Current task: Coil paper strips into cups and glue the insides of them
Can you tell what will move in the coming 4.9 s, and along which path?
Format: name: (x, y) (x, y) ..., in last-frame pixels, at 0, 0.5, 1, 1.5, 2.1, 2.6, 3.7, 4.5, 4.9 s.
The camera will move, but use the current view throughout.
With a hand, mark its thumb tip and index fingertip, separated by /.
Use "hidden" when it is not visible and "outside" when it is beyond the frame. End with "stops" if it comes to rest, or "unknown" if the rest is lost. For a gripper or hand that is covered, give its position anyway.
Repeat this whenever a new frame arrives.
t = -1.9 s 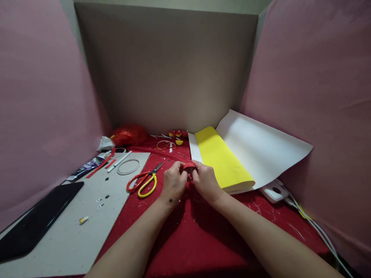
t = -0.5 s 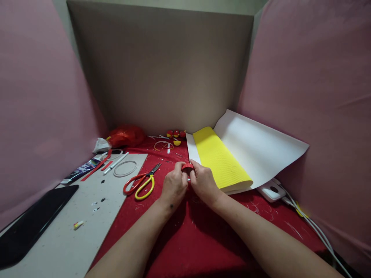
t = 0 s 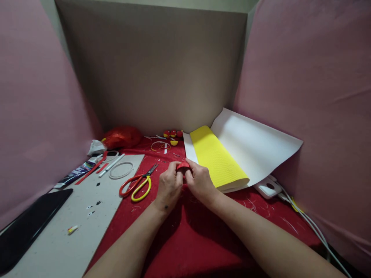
left hand: (180, 170)/(183, 167) (181, 170)/(184, 165) (182, 169)/(185, 164) (181, 171)/(183, 166) (182, 171)/(185, 165) (181, 171)/(185, 163) (179, 172)/(184, 161) stops

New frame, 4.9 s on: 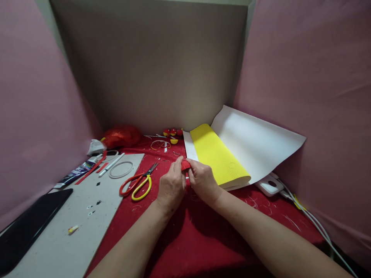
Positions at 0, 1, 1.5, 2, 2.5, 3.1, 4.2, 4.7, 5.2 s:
right hand: (190, 168)/(182, 161) (190, 169)/(183, 166) (190, 168)/(182, 164) (190, 168)/(183, 165) (190, 168)/(183, 166) (189, 167)/(183, 164) (190, 167)/(183, 162) (191, 167)/(182, 159) (190, 168)/(184, 153)

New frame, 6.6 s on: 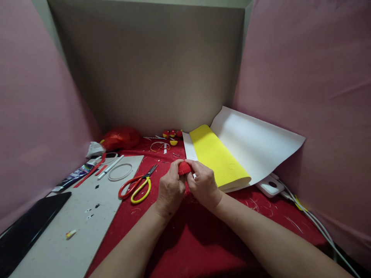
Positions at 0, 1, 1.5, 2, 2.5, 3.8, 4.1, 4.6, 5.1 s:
red coiled paper cup: (184, 168) (183, 167) (183, 167) (183, 167) (184, 169) (186, 161) (191, 161) (191, 162) (186, 165)
left hand: (182, 170)/(185, 163) (180, 170)/(182, 161) (179, 170)/(181, 160) (179, 170)/(181, 160) (180, 170)/(181, 159) (178, 169)/(177, 156) (175, 168)/(174, 157) (189, 169)/(180, 156) (193, 173)/(184, 156)
right hand: (190, 169)/(183, 163) (190, 169)/(183, 162) (189, 169)/(183, 163) (189, 169)/(183, 159) (189, 169)/(183, 160) (189, 162)/(187, 156) (198, 157)/(188, 154) (196, 156)/(189, 157) (193, 159)/(185, 159)

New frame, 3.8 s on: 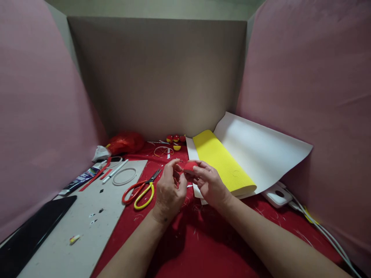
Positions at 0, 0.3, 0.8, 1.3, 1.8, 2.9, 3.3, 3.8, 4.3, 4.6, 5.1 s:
red coiled paper cup: (190, 168) (196, 168) (195, 168) (191, 172) (192, 173) (173, 201) (161, 207) (169, 200) stops
dark glue tube: (81, 180) (81, 180) (81, 180) (81, 180) (81, 180) (81, 180) (81, 180) (86, 176) (79, 179) (64, 170) (42, 243)
small white glue cap: hidden hidden hidden hidden hidden hidden hidden hidden hidden (97, 144) (107, 216)
left hand: (182, 175)/(181, 162) (179, 174)/(178, 163) (193, 176)/(184, 162) (196, 179)/(188, 162) (168, 164)/(164, 156) (103, 199)/(104, 195) (55, 212)/(61, 206) (79, 187)/(75, 183) (82, 184)/(78, 179) (48, 185)/(61, 174) (21, 249)/(62, 216)
right hand: (193, 169)/(191, 162) (202, 163)/(192, 161) (200, 162)/(193, 164) (197, 165)/(189, 165) (197, 168)/(190, 165) (170, 193)/(167, 195) (159, 203)/(156, 203) (170, 193)/(166, 191) (166, 195)/(157, 193) (115, 206)/(121, 197) (66, 222)/(86, 202)

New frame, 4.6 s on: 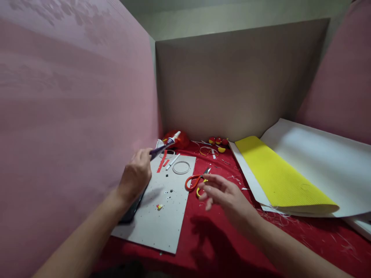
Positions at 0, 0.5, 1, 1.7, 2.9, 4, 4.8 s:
red coiled paper cup: (226, 192) (226, 192) (226, 192) (226, 192) (226, 192) (239, 184) (240, 186)
dark glue tube: (157, 151) (172, 196) (168, 198) (219, 156) (186, 156) (218, 163) (226, 169)
small white glue cap: (177, 135) (212, 188) (206, 217) (242, 176) (224, 216) (227, 215) (227, 215)
left hand: (150, 160)/(153, 154) (166, 195)/(171, 183) (169, 190)/(175, 187) (230, 149)/(229, 152) (185, 148)/(192, 149) (229, 162)/(228, 161) (240, 174)/(239, 183)
right hand: (207, 184)/(203, 180) (191, 185)/(189, 176) (214, 211)/(208, 208) (243, 177)/(243, 186) (227, 215)/(226, 219) (236, 193)/(237, 179) (238, 195)/(236, 181)

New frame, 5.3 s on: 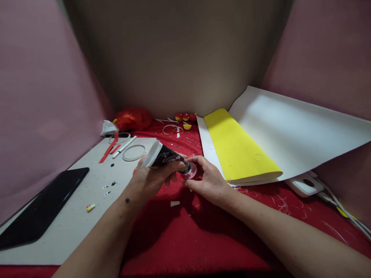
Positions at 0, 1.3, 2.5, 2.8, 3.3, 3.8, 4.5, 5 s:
left hand: (184, 162)/(181, 166) (184, 164)/(186, 163) (185, 165)/(184, 164) (184, 164)/(182, 163) (182, 162)/(173, 174) (183, 163)/(176, 177) (181, 165)/(176, 169) (180, 164)/(177, 169)
right hand: (186, 181)/(185, 165) (183, 185)/(184, 167) (183, 185)/(184, 166) (183, 185)/(184, 166) (182, 186)/(184, 167) (182, 187)/(183, 168) (181, 189)/(183, 169) (182, 190)/(185, 170)

